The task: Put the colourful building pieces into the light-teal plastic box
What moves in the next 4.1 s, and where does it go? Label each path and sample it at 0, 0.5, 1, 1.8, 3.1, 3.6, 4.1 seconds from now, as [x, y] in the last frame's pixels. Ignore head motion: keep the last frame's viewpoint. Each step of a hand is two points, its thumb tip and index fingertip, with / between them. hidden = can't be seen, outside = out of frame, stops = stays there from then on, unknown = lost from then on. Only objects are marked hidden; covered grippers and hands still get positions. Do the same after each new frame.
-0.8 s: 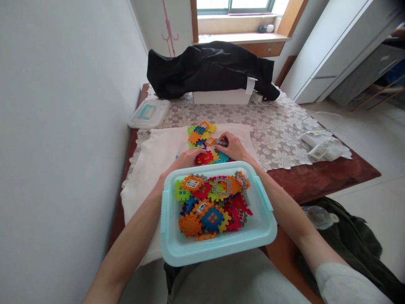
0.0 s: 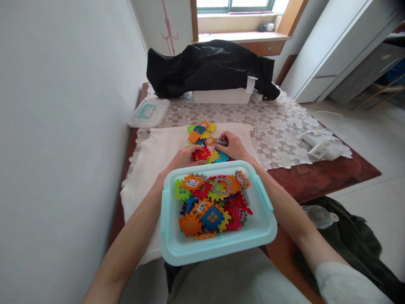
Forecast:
bunch of red and yellow building pieces: [201, 154] [198, 151] [194, 160] [199, 225] stops
bunch of grey and orange building pieces: [221, 142] [222, 142] [232, 148] [214, 190] stops
left hand: [205, 162]/[203, 151] [205, 158]/[200, 149] [190, 171]/[195, 155] [201, 163]/[206, 153] [204, 169]/[208, 158] [202, 169]/[205, 163] [202, 168]/[206, 157]
right hand: [216, 145]/[220, 141] [215, 145]/[221, 141] [243, 155]/[230, 146] [210, 161]/[206, 152] [217, 148]/[210, 140] [217, 146]/[213, 145] [216, 162]/[209, 150]

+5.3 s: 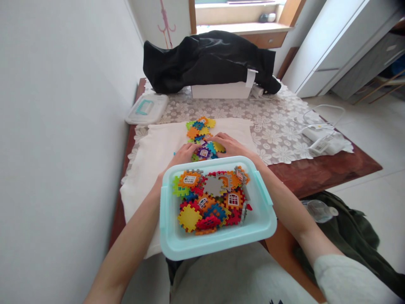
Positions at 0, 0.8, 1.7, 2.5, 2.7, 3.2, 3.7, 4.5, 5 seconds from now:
bunch of green and orange window pieces: [196, 157] [197, 157] [196, 156] [194, 155] [200, 155] [201, 155] [197, 154] [195, 149] [190, 142]
left hand: [201, 162]/[203, 149] [204, 162]/[204, 151] [201, 158]/[203, 148] [199, 160]/[200, 150] [203, 158]/[204, 151] [203, 163]/[206, 154] [201, 159]/[200, 153] [199, 155]/[191, 152] [188, 146]/[183, 142]
right hand: [217, 154]/[205, 142] [215, 156]/[206, 146] [213, 151]/[207, 146] [216, 152]/[207, 145] [216, 152]/[209, 142] [217, 152]/[212, 147] [217, 151]/[215, 144] stops

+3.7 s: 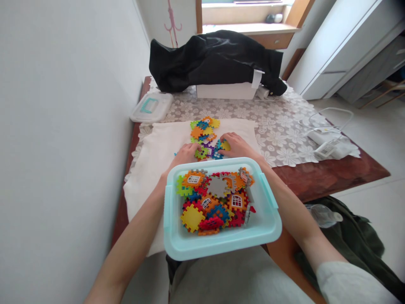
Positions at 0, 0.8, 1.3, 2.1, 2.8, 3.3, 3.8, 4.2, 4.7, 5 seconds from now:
bunch of green and orange window pieces: [201, 154] [199, 148] [194, 141] [189, 160] [203, 195] stops
bunch of blue, teal and grey building pieces: [220, 149] [221, 148] [221, 148] [223, 140] [238, 138] [232, 194] stops
bunch of teal, red and yellow building pieces: hidden hidden hidden hidden [235, 149] [235, 149] [224, 149] [218, 150] stops
purple square frame piece: hidden [215, 144] [215, 144] [215, 144] [215, 144] [215, 144] [215, 144] [209, 144] [197, 143] [197, 144]
left hand: [205, 158]/[203, 152] [203, 155]/[195, 151] [193, 145]/[188, 141] [180, 171]/[188, 156] [188, 180]/[202, 171] [198, 153]/[191, 137] [202, 166]/[204, 145] [203, 157]/[206, 145] [200, 159]/[206, 149] [204, 165]/[203, 146]
right hand: [220, 151]/[219, 144] [221, 148]/[219, 143] [219, 149]/[218, 142] [221, 140]/[224, 136] [244, 133]/[236, 132] [229, 138]/[222, 135] [225, 165]/[217, 146] [214, 158]/[207, 144] [234, 163]/[226, 141] [238, 167]/[228, 149]

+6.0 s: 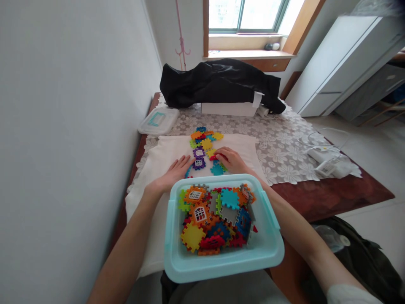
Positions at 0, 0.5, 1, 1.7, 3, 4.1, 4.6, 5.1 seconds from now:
bunch of blue, red and purple building pieces: [189, 171] [185, 164] [183, 167] [200, 167] [201, 168] [199, 170] [197, 169] [193, 170]
left hand: [191, 179]/[195, 160] [190, 166]/[194, 160] [183, 160]/[188, 158] [204, 173]/[205, 158] [205, 173]/[205, 164] [201, 174]/[202, 167] [202, 169]/[207, 162] [198, 170]/[201, 167]
right hand: [216, 156]/[213, 157] [220, 154]/[217, 149] [210, 166]/[210, 153] [209, 174]/[205, 159] [209, 169]/[207, 161] [214, 163]/[212, 161] [213, 163]/[207, 160] [216, 159]/[208, 155]

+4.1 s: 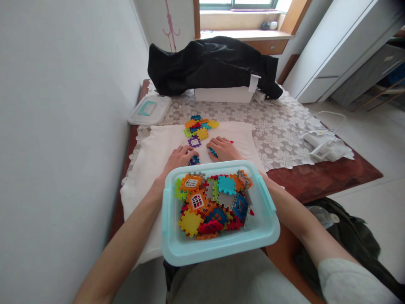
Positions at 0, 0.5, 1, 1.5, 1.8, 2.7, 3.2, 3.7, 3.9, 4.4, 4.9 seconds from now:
bunch of blue, red and purple building pieces: [194, 160] [191, 158] [188, 159] [191, 161] [191, 161] [190, 163] [190, 163] [189, 161] [189, 162] [183, 157] [189, 156]
bunch of teal, red and yellow building pieces: [213, 153] [213, 153] [216, 148] [217, 146] [216, 145] [214, 151] [215, 153] [217, 150] stops
left hand: [197, 164]/[197, 157] [197, 158]/[201, 151] [193, 160]/[196, 156] [196, 162]/[197, 157] [196, 164]/[197, 157] [194, 166]/[194, 167] [194, 165]/[193, 166] [193, 160]/[192, 166] [190, 161]/[192, 165] [185, 155]/[191, 155] [193, 158]/[196, 150]
right hand: [209, 152]/[207, 150] [207, 152]/[202, 149] [210, 147]/[203, 144] [213, 146]/[210, 139] [211, 150]/[211, 134] [210, 152]/[210, 149] [210, 153]/[213, 155] [210, 151]/[215, 151] [209, 153]/[214, 152] [211, 154]/[215, 154] [211, 154]/[217, 155]

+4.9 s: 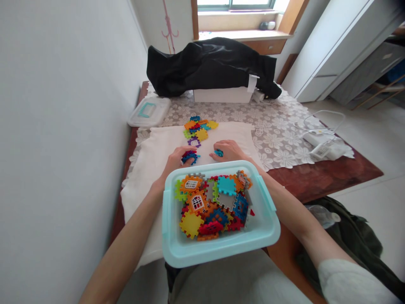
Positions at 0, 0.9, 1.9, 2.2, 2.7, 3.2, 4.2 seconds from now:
bunch of blue, red and purple building pieces: [189, 157] [178, 148] [197, 183] [197, 184] [194, 205] stops
bunch of teal, red and yellow building pieces: [218, 153] [218, 154] [220, 155] [220, 155] [222, 154] [220, 155] [236, 198]
left hand: [193, 159]/[196, 151] [182, 146]/[176, 139] [185, 167]/[195, 163] [193, 175]/[198, 182] [193, 186]/[186, 185] [189, 151]/[188, 154] [193, 150]/[186, 140]
right hand: [211, 154]/[217, 156] [210, 157]/[219, 159] [211, 156]/[219, 159] [211, 157]/[221, 159] [213, 160]/[223, 159] [212, 158]/[220, 158] [231, 236]/[230, 209]

